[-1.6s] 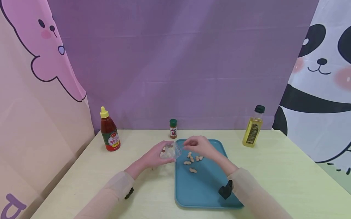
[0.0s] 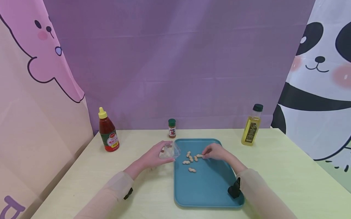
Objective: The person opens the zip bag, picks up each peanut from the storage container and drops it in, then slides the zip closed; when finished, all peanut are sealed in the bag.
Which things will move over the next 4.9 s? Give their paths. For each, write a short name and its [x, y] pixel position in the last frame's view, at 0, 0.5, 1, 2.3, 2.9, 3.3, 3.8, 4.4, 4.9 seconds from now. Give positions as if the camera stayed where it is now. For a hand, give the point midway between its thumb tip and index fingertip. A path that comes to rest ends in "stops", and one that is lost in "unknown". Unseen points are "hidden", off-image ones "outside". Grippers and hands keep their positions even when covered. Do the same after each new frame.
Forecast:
peanut in shell: [200, 156] [200, 156] [200, 155] [177, 148] hidden hidden hidden hidden hidden
right hand: [208, 154] [207, 154] [208, 154] [186, 147] [186, 148] [191, 146] [199, 148] [200, 155] [202, 157]

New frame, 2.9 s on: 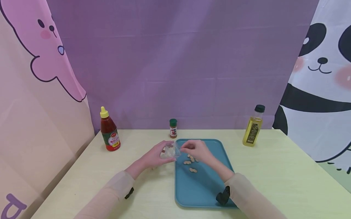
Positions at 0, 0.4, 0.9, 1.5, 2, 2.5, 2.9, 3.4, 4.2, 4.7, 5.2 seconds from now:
peanut in shell: [197, 161] [197, 161] [197, 161] [197, 159] [197, 159] [198, 159] [198, 159] [199, 155] [188, 146] [178, 149] hidden
right hand: [188, 148] [193, 146] [200, 149] [201, 156] [203, 157] [205, 155] [205, 157] [206, 153] [194, 145] [186, 148] [186, 148]

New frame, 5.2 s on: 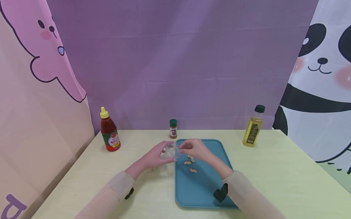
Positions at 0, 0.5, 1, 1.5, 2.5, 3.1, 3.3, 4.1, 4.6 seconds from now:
peanut in shell: [189, 156] [189, 156] [189, 156] [189, 155] [193, 154] [194, 153] [194, 150] [179, 147] hidden
right hand: [186, 148] [189, 145] [196, 146] [196, 152] [200, 152] [201, 152] [200, 148] [186, 146] [184, 150]

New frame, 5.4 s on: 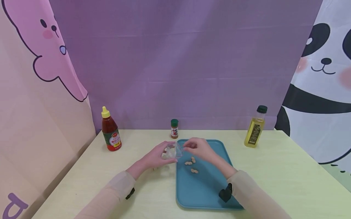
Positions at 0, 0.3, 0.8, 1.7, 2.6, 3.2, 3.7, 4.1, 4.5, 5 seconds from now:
peanut in shell: [193, 160] [193, 160] [194, 160] [193, 159] [196, 159] [195, 154] [186, 147] [178, 150] hidden hidden
right hand: [189, 147] [194, 148] [198, 154] [201, 156] [203, 158] [201, 153] [192, 147] [186, 149] stops

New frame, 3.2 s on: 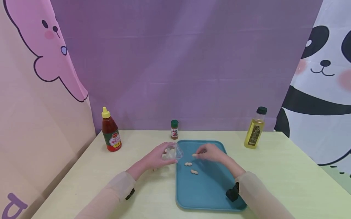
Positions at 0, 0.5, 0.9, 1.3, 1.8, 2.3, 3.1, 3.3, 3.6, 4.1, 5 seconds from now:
peanut in shell: [195, 155] [185, 148] [178, 150] hidden hidden hidden hidden hidden hidden hidden hidden
peanut in shell: [188, 164] [188, 164] [188, 164] [188, 164] [188, 164] [188, 164] [188, 164] [188, 164] [189, 164] [190, 157] [180, 149]
right hand: [201, 154] [192, 147] [186, 149] [185, 150] [187, 149] [192, 153] [194, 162] [195, 162] [195, 162] [196, 155] [187, 149]

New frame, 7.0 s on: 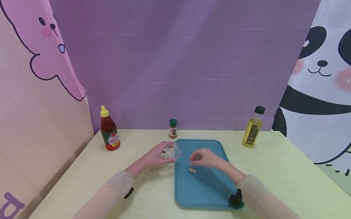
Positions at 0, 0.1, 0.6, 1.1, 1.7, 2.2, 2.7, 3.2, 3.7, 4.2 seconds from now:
peanut in shell: [192, 170] [192, 170] [192, 171] [191, 165] [182, 153] [173, 150] hidden hidden hidden hidden
right hand: [196, 160] [197, 162] [199, 168] [197, 164] [189, 152] [181, 149] [181, 150] [184, 150] [181, 153] [184, 140]

